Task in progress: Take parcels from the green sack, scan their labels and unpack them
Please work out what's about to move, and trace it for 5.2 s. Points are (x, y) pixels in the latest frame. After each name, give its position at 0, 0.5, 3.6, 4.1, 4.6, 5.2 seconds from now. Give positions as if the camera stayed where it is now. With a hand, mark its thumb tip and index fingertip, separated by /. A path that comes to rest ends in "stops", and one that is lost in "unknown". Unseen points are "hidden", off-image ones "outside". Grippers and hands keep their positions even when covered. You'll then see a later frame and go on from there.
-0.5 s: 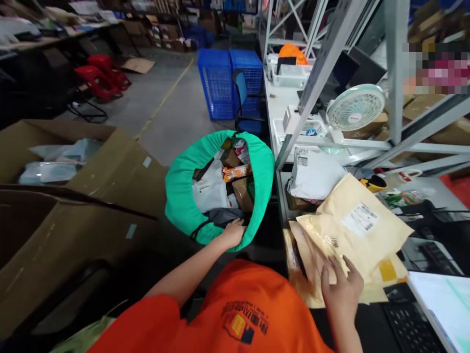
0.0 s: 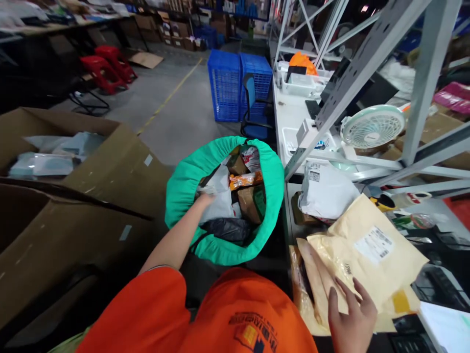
large light grey poly mailer: (221, 197) (223, 197) (237, 199) stops
crumpled dark grey plastic parcel: (226, 230) (226, 230) hidden (193, 190) (256, 195) (362, 271)
right hand: (334, 287)/(337, 280) (326, 284)/(330, 277) (299, 317)/(299, 306) (294, 292)/(291, 280) (286, 281)/(308, 256) (321, 288)/(355, 275)

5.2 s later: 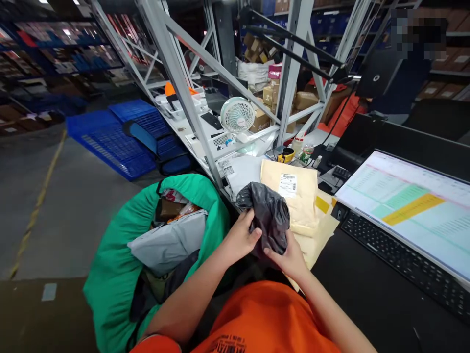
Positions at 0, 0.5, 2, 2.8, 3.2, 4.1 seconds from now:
crumpled dark grey plastic parcel: (266, 216) (280, 225) (251, 159) (241, 165) stops
small black parcel with white label: (178, 275) (178, 275) (186, 269) (117, 271) (194, 248) (133, 269)
left hand: (260, 233)/(263, 207) (262, 220)/(255, 202) (192, 288)/(177, 273) (137, 275)/(133, 269) (203, 258)/(203, 241) (167, 305)/(152, 300)
right hand: (264, 248)/(279, 218) (292, 235)/(290, 229) (256, 168)/(277, 152) (248, 194)/(262, 173) (209, 266)/(218, 233) (174, 268)/(166, 238)

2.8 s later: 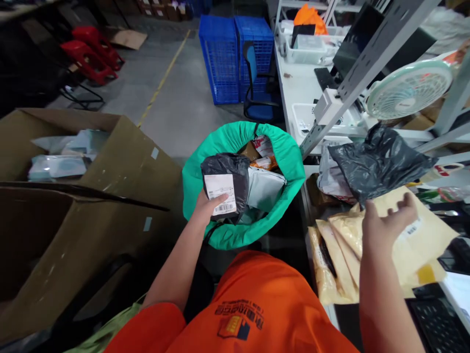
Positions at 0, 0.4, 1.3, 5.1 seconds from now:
small black parcel with white label: (225, 184) (301, 220) (231, 190) (210, 156)
left hand: (231, 196)/(223, 186) (290, 228)/(280, 207) (222, 223)/(213, 210) (154, 301)/(156, 296)
right hand: (360, 202)/(401, 194) (296, 240)/(305, 214) (246, 207)/(250, 179) (197, 187)/(197, 187)

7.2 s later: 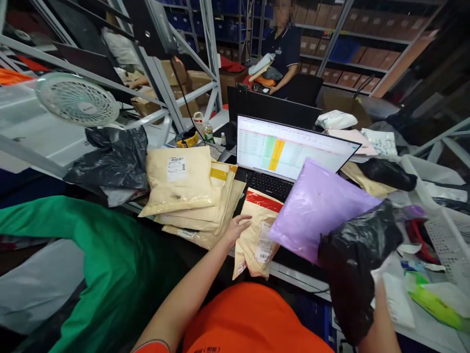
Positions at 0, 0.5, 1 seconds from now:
small black parcel with white label: (241, 239) (271, 249) (264, 240)
cream envelope with red stripe: (257, 233) (248, 271) (248, 271)
plain lilac poly mailer: (219, 212) (254, 225) (256, 230)
left hand: (252, 223)/(250, 218) (232, 223)/(236, 227) (183, 283)/(188, 281)

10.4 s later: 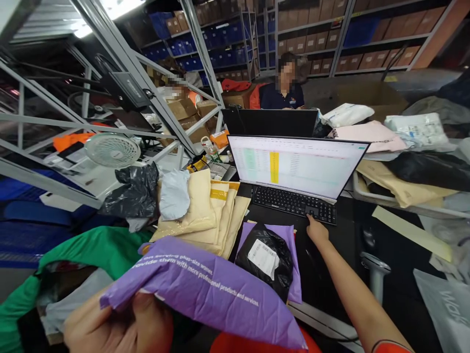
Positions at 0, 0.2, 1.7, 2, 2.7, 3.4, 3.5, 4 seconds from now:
purple printed mailer with brown tape: hidden (215, 283) (253, 268) (252, 265) (233, 242) (250, 257) (246, 257) (247, 260)
grey handheld barcode scanner: (375, 273) (375, 273) (377, 278) (376, 275) (375, 284) (344, 252) (310, 247) (326, 248)
right hand: (310, 225)/(308, 214) (313, 231)/(314, 220) (360, 268)/(363, 271) (358, 269)/(363, 274) (360, 281)/(367, 284) (329, 264)/(332, 257) (301, 262)/(303, 256) (317, 260)/(321, 255)

